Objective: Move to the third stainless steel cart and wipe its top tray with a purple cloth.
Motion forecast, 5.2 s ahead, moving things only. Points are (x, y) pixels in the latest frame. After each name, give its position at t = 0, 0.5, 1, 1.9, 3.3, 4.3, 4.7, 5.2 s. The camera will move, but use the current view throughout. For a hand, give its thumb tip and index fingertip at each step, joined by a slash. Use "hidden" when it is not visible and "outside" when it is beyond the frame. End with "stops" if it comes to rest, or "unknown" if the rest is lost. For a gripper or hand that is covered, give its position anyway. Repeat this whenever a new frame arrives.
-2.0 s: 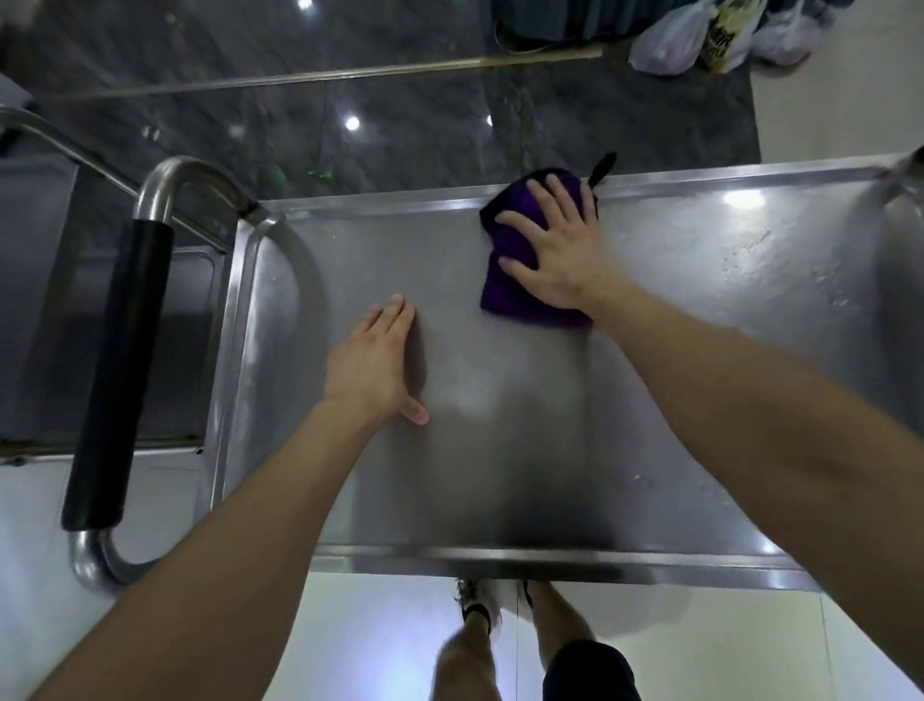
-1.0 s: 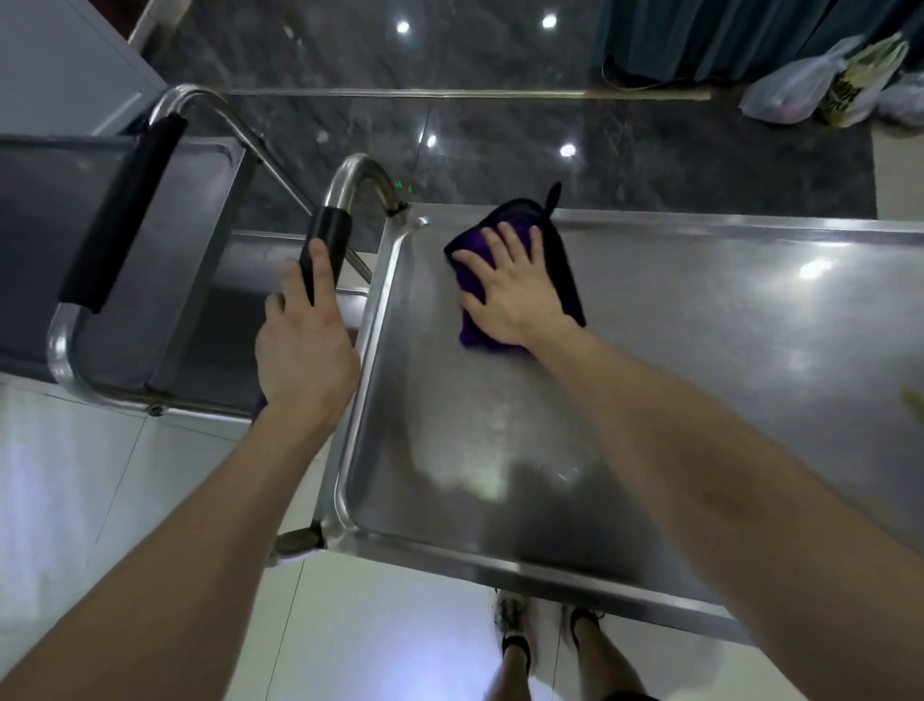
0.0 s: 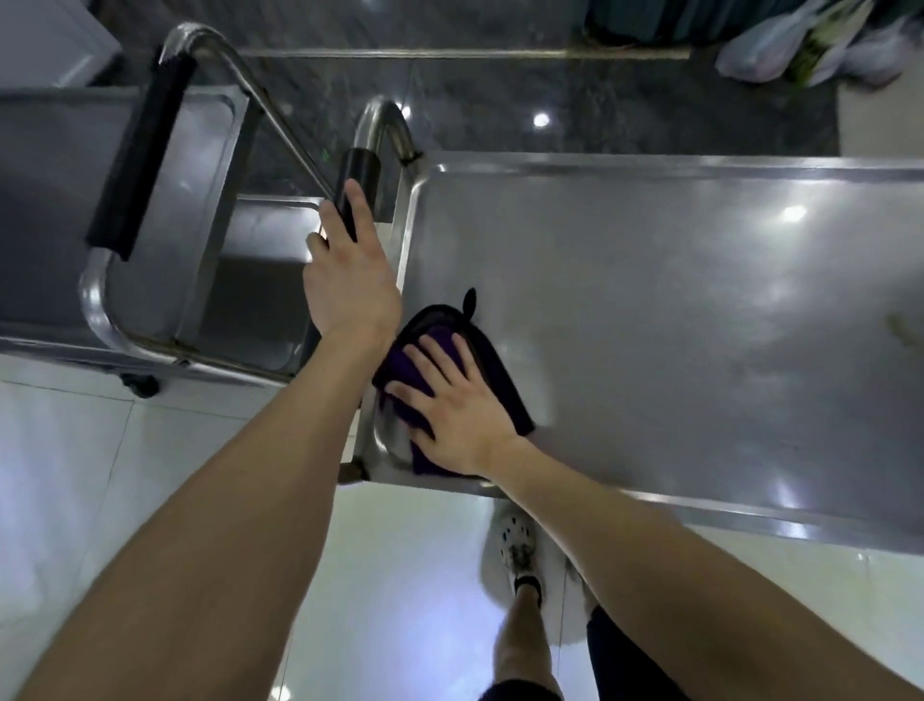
purple cloth with black trim: (450, 387) (769, 455) (768, 444) (912, 471) (917, 209) (918, 429) (742, 453) (853, 306)
left hand: (367, 283)/(344, 187) (399, 268)/(364, 187) (721, 525)/(692, 393) (848, 529)/(757, 380) (850, 497)/(782, 353) (668, 520)/(667, 379) (652, 529)/(663, 394) (666, 500)/(674, 368)
right hand: (410, 425)/(397, 384) (721, 441)/(735, 396) (710, 439)/(731, 387) (863, 489)/(841, 437) (887, 193)/(878, 164) (850, 430)/(873, 372) (693, 474)/(692, 418) (819, 303)/(832, 255)

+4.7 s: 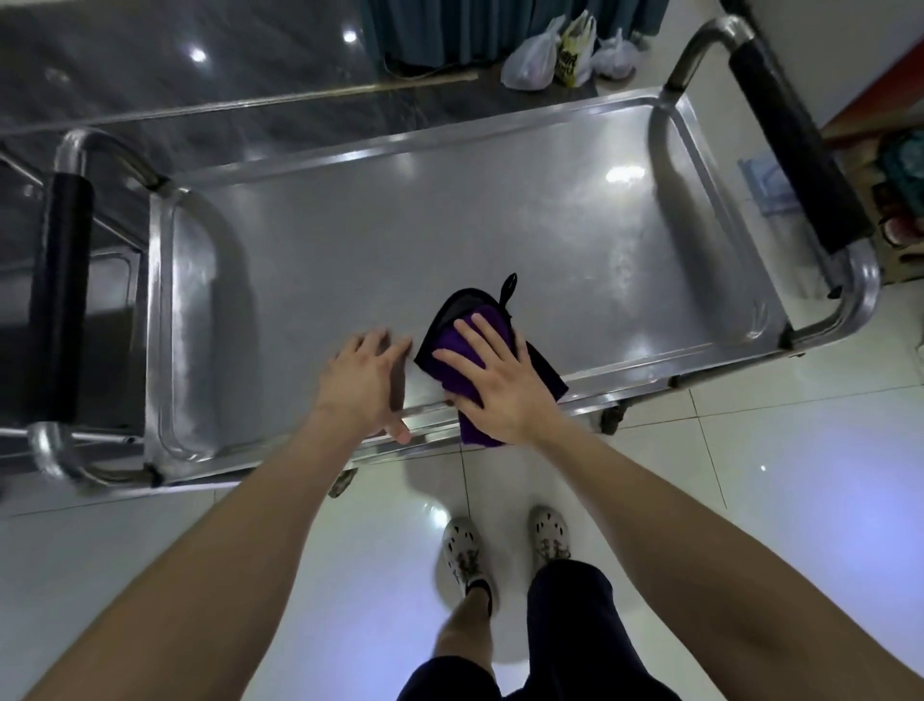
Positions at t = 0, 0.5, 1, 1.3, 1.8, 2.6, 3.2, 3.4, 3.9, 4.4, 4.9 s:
purple cloth with black trim: (485, 364) (548, 232) (418, 222) (449, 306) (457, 274) (307, 322) (245, 162) (223, 150) (203, 278) (219, 338) (234, 358)
left hand: (418, 445)/(409, 332) (425, 418)/(412, 308) (427, 397)/(406, 293) (393, 410)/(358, 334) (338, 336)/(294, 312) (97, 280)/(29, 216) (77, 232)/(22, 154) (73, 225)/(18, 147) (73, 241)/(19, 156) (48, 280)/outside (49, 286)/outside
right hand: (452, 393)/(442, 347) (522, 235)/(525, 198) (390, 246)/(372, 218) (426, 334)/(403, 305) (427, 298)/(413, 263) (263, 341)/(262, 299) (201, 165)/(209, 133) (175, 154)/(185, 128) (151, 290)/(168, 260) (189, 350)/(203, 313) (280, 395)/(295, 401)

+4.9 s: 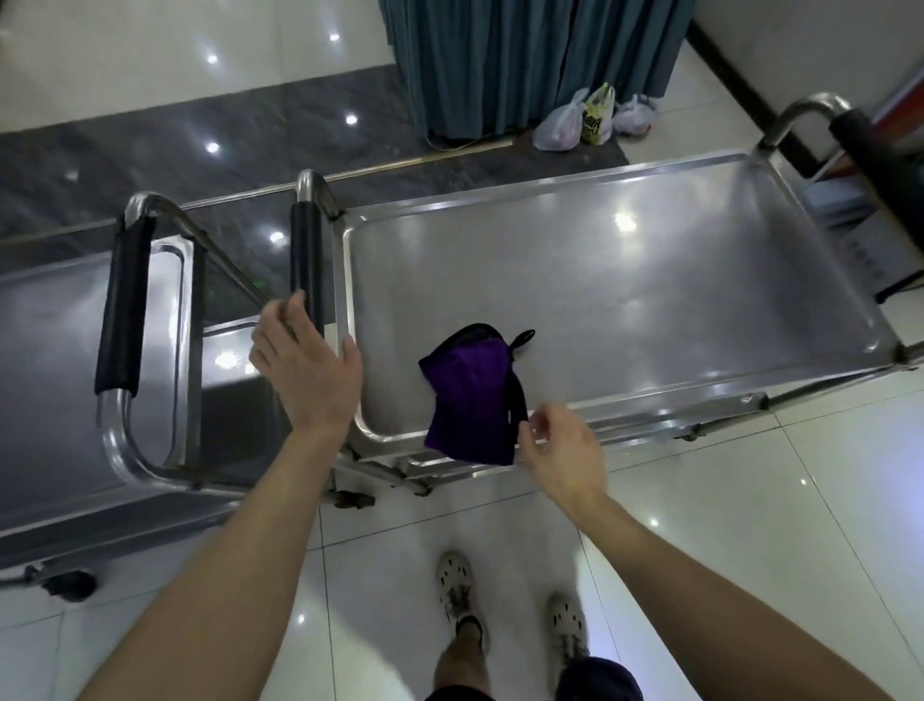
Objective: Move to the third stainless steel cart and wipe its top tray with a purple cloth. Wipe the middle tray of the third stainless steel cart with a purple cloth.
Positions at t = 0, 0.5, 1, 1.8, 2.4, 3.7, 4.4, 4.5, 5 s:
purple cloth with black trim: (474, 395) (488, 404) (544, 490) (498, 655) (523, 629) (481, 454) (420, 355) (417, 354) (474, 414)
left hand: (340, 343)/(304, 302) (471, 456)/(450, 448) (504, 500)/(515, 488) (472, 675)/(501, 624) (528, 635)/(506, 590) (395, 445)/(393, 451) (387, 448)/(386, 459) stops
right hand: (525, 423)/(534, 427) (524, 442)/(528, 441) (583, 472)/(569, 470) (489, 685)/(495, 632) (542, 604)/(546, 583) (468, 470)/(467, 432) (394, 372)/(403, 339) (390, 372)/(400, 341) (456, 426)/(457, 396)

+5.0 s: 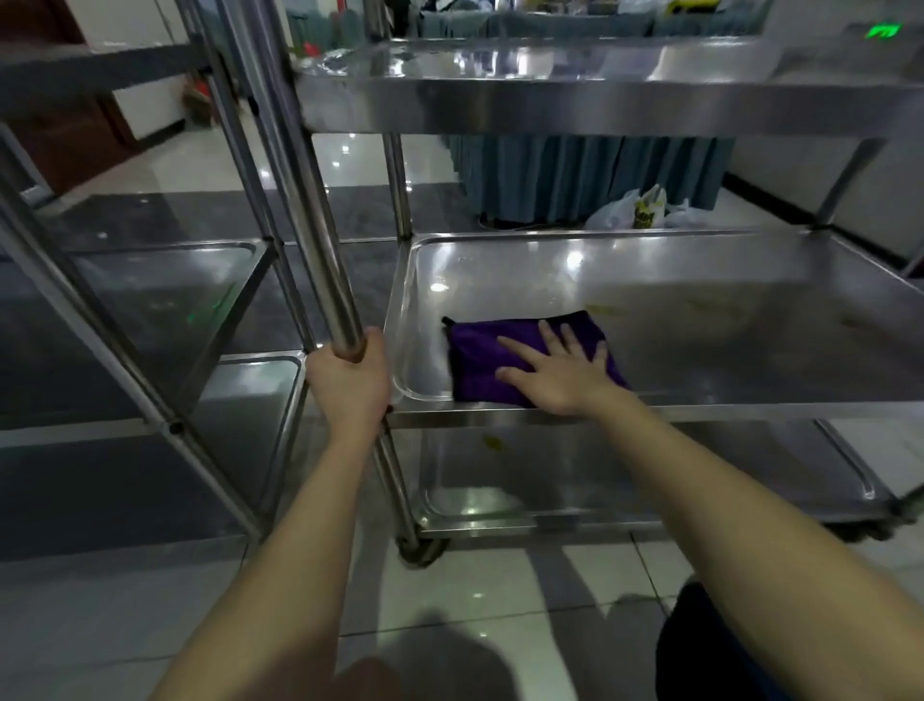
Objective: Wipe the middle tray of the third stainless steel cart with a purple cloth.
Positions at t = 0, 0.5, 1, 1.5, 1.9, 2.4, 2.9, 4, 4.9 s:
purple cloth with black trim: (530, 360) (466, 299) (482, 362) (666, 363) (687, 354) (569, 315) (758, 324) (788, 300) (860, 361)
left hand: (369, 330)/(373, 367) (375, 333)/(377, 370) (370, 335)/(372, 369) (527, 365)/(501, 354) (540, 343)/(494, 317) (534, 339)/(488, 308) (532, 335)/(486, 311) (686, 330)/(649, 300) (684, 324)/(637, 294)
right hand: (498, 368)/(503, 335) (418, 306)/(440, 278) (454, 378)/(450, 343) (618, 369)/(630, 334) (650, 355)/(653, 326) (532, 321)/(540, 293) (717, 322)/(722, 297) (750, 296)/(762, 276) (853, 365)/(829, 338)

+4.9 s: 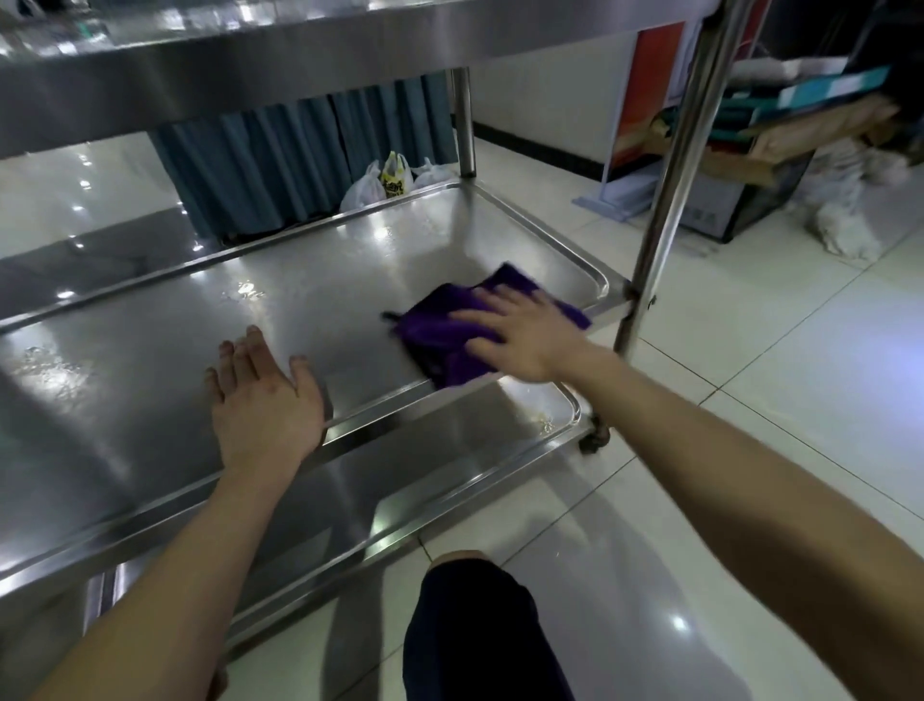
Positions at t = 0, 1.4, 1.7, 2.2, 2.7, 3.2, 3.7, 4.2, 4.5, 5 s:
purple cloth with black trim: (484, 325) (437, 342) (439, 341) (324, 378) (300, 356) (272, 371) (265, 373) (10, 444) outside (151, 465)
left hand: (292, 359)/(244, 336) (281, 348)/(240, 321) (132, 418)/(91, 392) (144, 423)/(96, 398) (172, 390)/(119, 368) (131, 372)/(113, 351) outside outside outside outside
right hand: (471, 336)/(460, 307) (416, 362)/(399, 332) (411, 362)/(397, 328) (296, 404)/(280, 372) (278, 373)/(264, 345) (233, 401)/(214, 377) (235, 398)/(218, 371) outside outside (166, 512)/(98, 477)

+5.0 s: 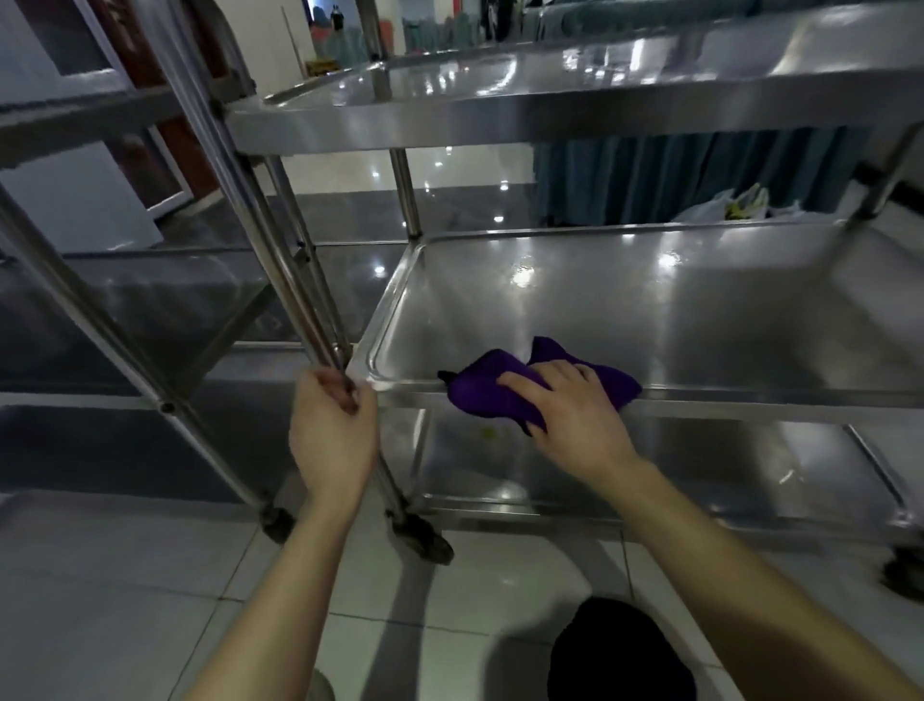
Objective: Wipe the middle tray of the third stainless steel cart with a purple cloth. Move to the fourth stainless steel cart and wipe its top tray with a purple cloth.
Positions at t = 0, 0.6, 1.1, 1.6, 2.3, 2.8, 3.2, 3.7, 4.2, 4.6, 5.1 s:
purple cloth with black trim: (537, 384) (914, 487) hidden hidden hidden outside outside outside outside outside outside
left hand: (366, 384)/(344, 381) (665, 452)/(676, 427) unknown
right hand: (529, 423)/(506, 374) (899, 523)/(917, 459) unknown

